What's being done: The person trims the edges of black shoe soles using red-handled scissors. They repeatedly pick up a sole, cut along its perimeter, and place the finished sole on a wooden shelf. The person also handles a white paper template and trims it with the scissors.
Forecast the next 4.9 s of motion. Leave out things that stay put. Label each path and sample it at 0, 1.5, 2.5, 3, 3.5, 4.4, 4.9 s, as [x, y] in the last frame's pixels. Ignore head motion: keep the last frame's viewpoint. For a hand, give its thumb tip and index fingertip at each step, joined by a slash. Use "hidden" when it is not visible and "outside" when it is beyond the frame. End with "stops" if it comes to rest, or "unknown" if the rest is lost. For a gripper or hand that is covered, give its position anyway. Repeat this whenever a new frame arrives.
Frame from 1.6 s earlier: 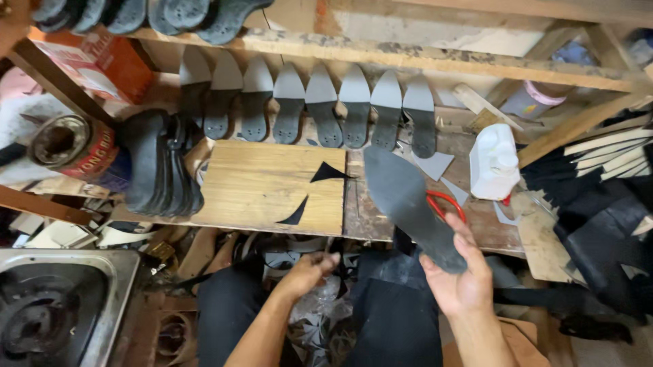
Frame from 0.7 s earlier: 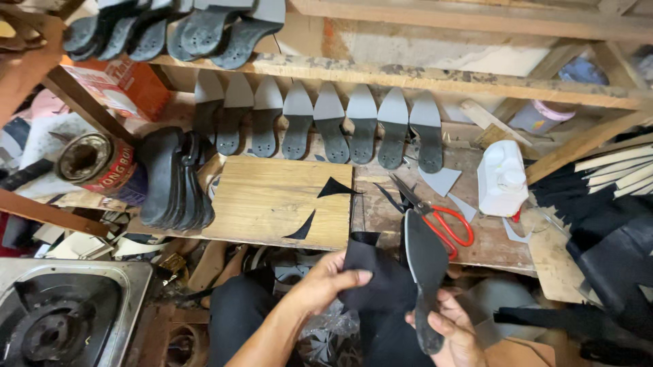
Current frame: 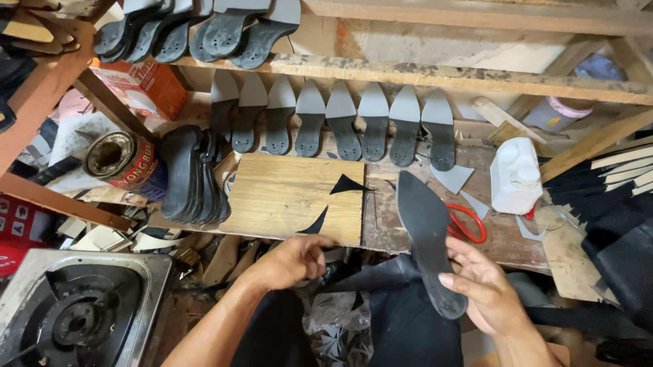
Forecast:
black pointed shoe sole: [431, 243] [448, 255] [388, 229] [377, 235] [379, 236] [377, 235] [360, 234]
black fabric sheet: [375, 275] [393, 281] [404, 285] [403, 289] [403, 291] [401, 291] [392, 287]
left hand: [314, 270]/[332, 244] [349, 282]/[357, 256] [337, 253]/[354, 249] [337, 260]/[359, 256] [337, 263]/[358, 258] [340, 262]/[363, 251] [344, 265]/[348, 250]
right hand: [447, 281]/[440, 241] [506, 271]/[508, 221] [399, 170]/[395, 146] [384, 173]/[378, 150] [382, 174]/[377, 151] [380, 175]/[373, 153] [371, 186]/[370, 157]

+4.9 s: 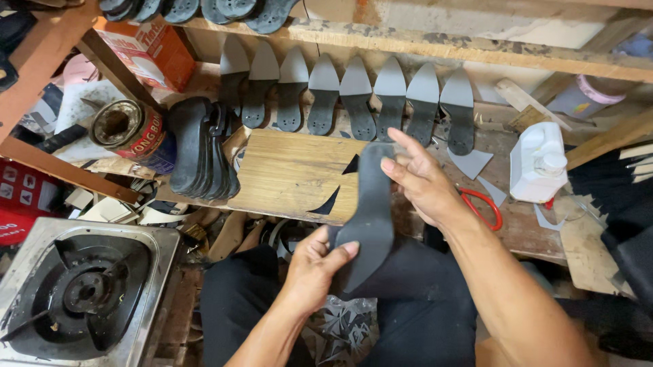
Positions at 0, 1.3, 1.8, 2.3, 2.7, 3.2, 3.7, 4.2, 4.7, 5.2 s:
black pointed shoe sole: [371, 216] [342, 221] [342, 221] [344, 226] [343, 224] [342, 225] [343, 221] [333, 216] [335, 217] [332, 206]
red-handled scissors: [472, 204] [450, 201] [403, 328] [381, 333] [381, 333] [379, 316] [380, 303] [376, 294] [380, 282] [388, 282]
black fabric sheet: [403, 270] [410, 263] [411, 255] [419, 258] [415, 254] [414, 257] [426, 258] [437, 257] [459, 265] [459, 265]
left hand: [354, 246]/[359, 232] [340, 244]/[345, 228] [340, 246]/[345, 227] [341, 250]/[346, 231] [340, 249]/[345, 230] [340, 252]/[346, 234] [341, 249]/[346, 229] [332, 240]/[336, 223] [332, 243]/[338, 226] [329, 247]/[334, 229]
right hand: [385, 167]/[385, 137] [463, 223]/[470, 203] [398, 343]/[394, 320] [374, 340]/[372, 325] [377, 344]/[372, 334] [382, 334]/[365, 335] [384, 316]/[361, 318] [383, 303]/[357, 317] [380, 287]/[372, 321] [402, 294]/[362, 300]

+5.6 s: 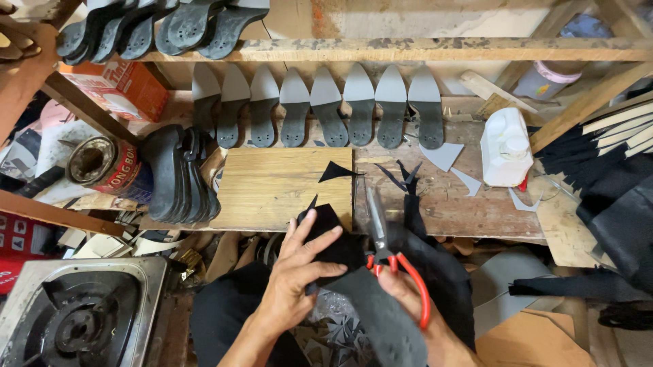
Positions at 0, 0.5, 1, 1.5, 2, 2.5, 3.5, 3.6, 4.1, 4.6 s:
black pointed shoe sole: [372, 304] [346, 299] [355, 282] [366, 292] [361, 297] [369, 289] [365, 284] [344, 276] [328, 274] [332, 276]
red-handled scissors: [386, 255] [377, 257] [422, 186] [435, 192] [435, 192] [435, 192] [435, 192] [435, 192] [430, 189] [390, 275]
small black fabric piece: [329, 236] [316, 236] [324, 228] [357, 239] [349, 241] [352, 240] [334, 227] [321, 219] [321, 222] [325, 224]
left hand: [313, 282]/[338, 266] [326, 267]/[321, 253] [333, 262]/[333, 244] [349, 269]/[353, 254] [352, 279]/[350, 253] [348, 285]/[347, 250] [336, 267]/[339, 235] [325, 263]/[328, 237] [322, 255]/[312, 237] [325, 258]/[326, 241]
right hand: [389, 272]/[375, 284] [364, 275]/[375, 272] [421, 205]/[432, 187] [364, 272]/[362, 243] [369, 276]/[363, 257] [370, 274]/[370, 247] [365, 281]/[351, 274] [392, 256]/[385, 246] [442, 209]/[452, 190] [390, 307]/[386, 297]

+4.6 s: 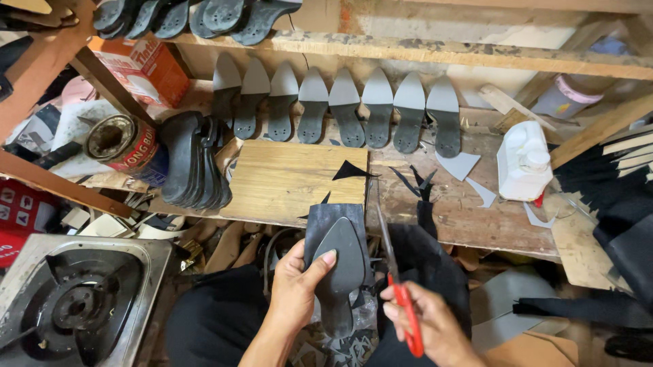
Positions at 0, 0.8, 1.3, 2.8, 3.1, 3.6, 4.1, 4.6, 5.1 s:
black pointed shoe sole: [338, 275] [340, 286] [334, 291] [296, 297] [305, 300] [315, 312] [321, 319] [328, 329] [333, 336]
red-handled scissors: [396, 280] [385, 300] [382, 294] [410, 331] [406, 329] [409, 333] [412, 335] [404, 335] [408, 342]
small black fabric piece: [335, 222] [337, 234] [339, 240] [327, 270] [331, 284] [336, 306] [336, 321] [342, 333] [346, 343]
left hand: [332, 256]/[334, 239] [337, 268]/[340, 253] [335, 275]/[338, 259] [306, 293]/[313, 228] [316, 305]/[325, 234] [320, 319]/[332, 229] [330, 332]/[341, 218] [340, 346]/[358, 228] [344, 351]/[365, 232]
right hand: [392, 313]/[388, 303] [387, 318]/[375, 315] [388, 308]/[374, 312] [423, 344]/[415, 356] [412, 341]/[403, 347] [419, 352]/[413, 357] [420, 355]/[416, 360] [410, 357]/[415, 365] [458, 346]/[417, 365]

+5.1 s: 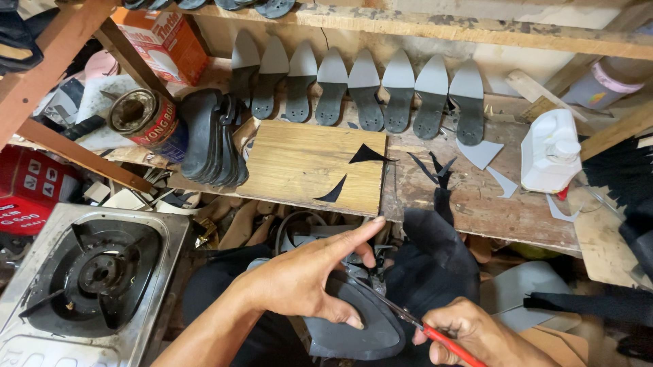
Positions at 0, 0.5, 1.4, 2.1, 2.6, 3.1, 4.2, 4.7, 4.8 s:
black pointed shoe sole: [345, 314] [349, 319] [352, 250] [352, 251] [380, 259] [305, 169] [271, 153] stops
red-handled scissors: [418, 324] [416, 323] [401, 272] [469, 184] [481, 190] stops
small black fabric piece: [357, 321] [361, 325] [330, 210] [338, 204] [373, 219] [310, 147] hidden hidden hidden
left hand: [355, 329]/[381, 214] [357, 334]/[385, 217] [316, 220]/[335, 219] [337, 231]/[342, 225] [371, 244]/[375, 236] [317, 192]/[289, 167] [253, 36]/[228, 0] outside outside
right hand: [469, 332]/[425, 348] [461, 314]/[424, 347] [375, 300]/[383, 282] [473, 198]/[489, 184] [384, 222]/[383, 225] [430, 165]/[424, 162] [433, 181]/[436, 176] [428, 179]/[430, 175] [426, 179]/[428, 176]

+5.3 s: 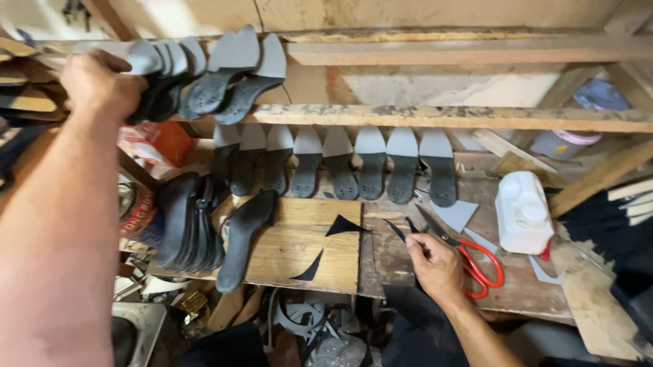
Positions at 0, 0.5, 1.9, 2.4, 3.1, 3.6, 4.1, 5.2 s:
black sole with grey toe: [158, 76] [204, 158] [236, 184] [240, 174] [247, 222] [314, 56] [316, 84] [311, 92]
black sole with grey toe: [138, 71] [161, 105] [212, 68] [211, 65] [215, 67] [215, 67] [217, 75] [231, 87]
left hand: [144, 78]/[126, 62] [178, 170]/[161, 152] [191, 139]/[191, 88] [195, 137]/[193, 90] [195, 134]/[193, 89] [196, 133]/[195, 86] [195, 117]/[192, 82] [181, 94]/[160, 68]
right hand: [409, 241]/[411, 238] [413, 239]/[414, 234] [249, 217]/[254, 198] [234, 202]/[236, 170] [254, 239]/[244, 222] [333, 58]/[314, 43] [328, 75]/[321, 69] [317, 83]/[320, 76]

